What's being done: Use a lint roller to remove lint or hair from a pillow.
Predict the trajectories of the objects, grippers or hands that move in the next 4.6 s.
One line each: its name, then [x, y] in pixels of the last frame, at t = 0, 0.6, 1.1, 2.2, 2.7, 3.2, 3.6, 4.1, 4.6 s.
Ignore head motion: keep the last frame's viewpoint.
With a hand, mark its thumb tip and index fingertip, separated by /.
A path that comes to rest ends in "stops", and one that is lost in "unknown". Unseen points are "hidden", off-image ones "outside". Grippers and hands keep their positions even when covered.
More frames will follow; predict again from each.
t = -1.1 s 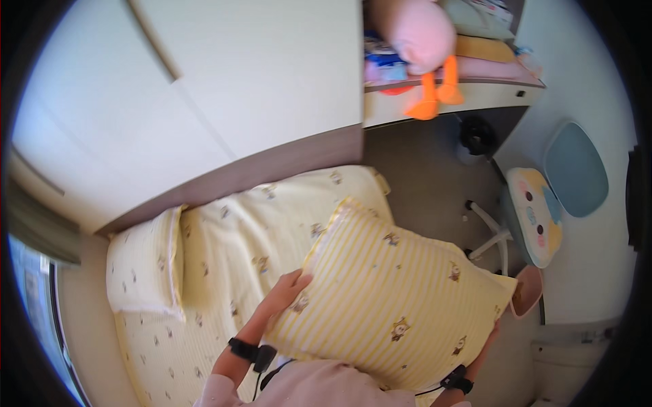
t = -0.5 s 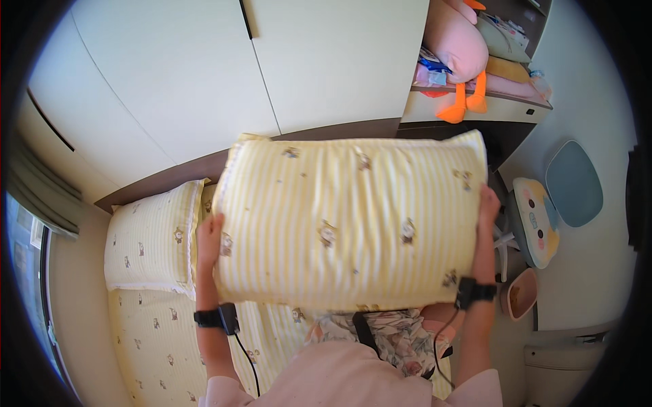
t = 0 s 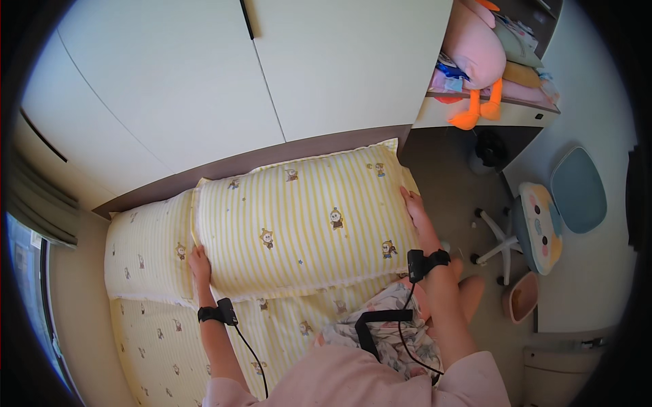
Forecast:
yellow striped pillow: [301, 224] [303, 224] [307, 225] [283, 222] [283, 222] [283, 222] [283, 222] [309, 223] [303, 224]
left hand: [201, 245]/[202, 250] [196, 239]/[199, 243] [208, 240]/[207, 241] [145, 276]/[147, 279] [141, 266]/[141, 269] [139, 278]/[138, 279] [144, 271]/[151, 283] [199, 292]/[202, 286] [221, 280]/[215, 275]
right hand: [402, 188]/[401, 198] [410, 188]/[407, 194] [417, 207]/[413, 208] [184, 264]/[196, 243] [191, 237]/[193, 240] [189, 263]/[198, 276] [202, 244]/[201, 251] [406, 197]/[415, 185] [403, 216]/[405, 208]

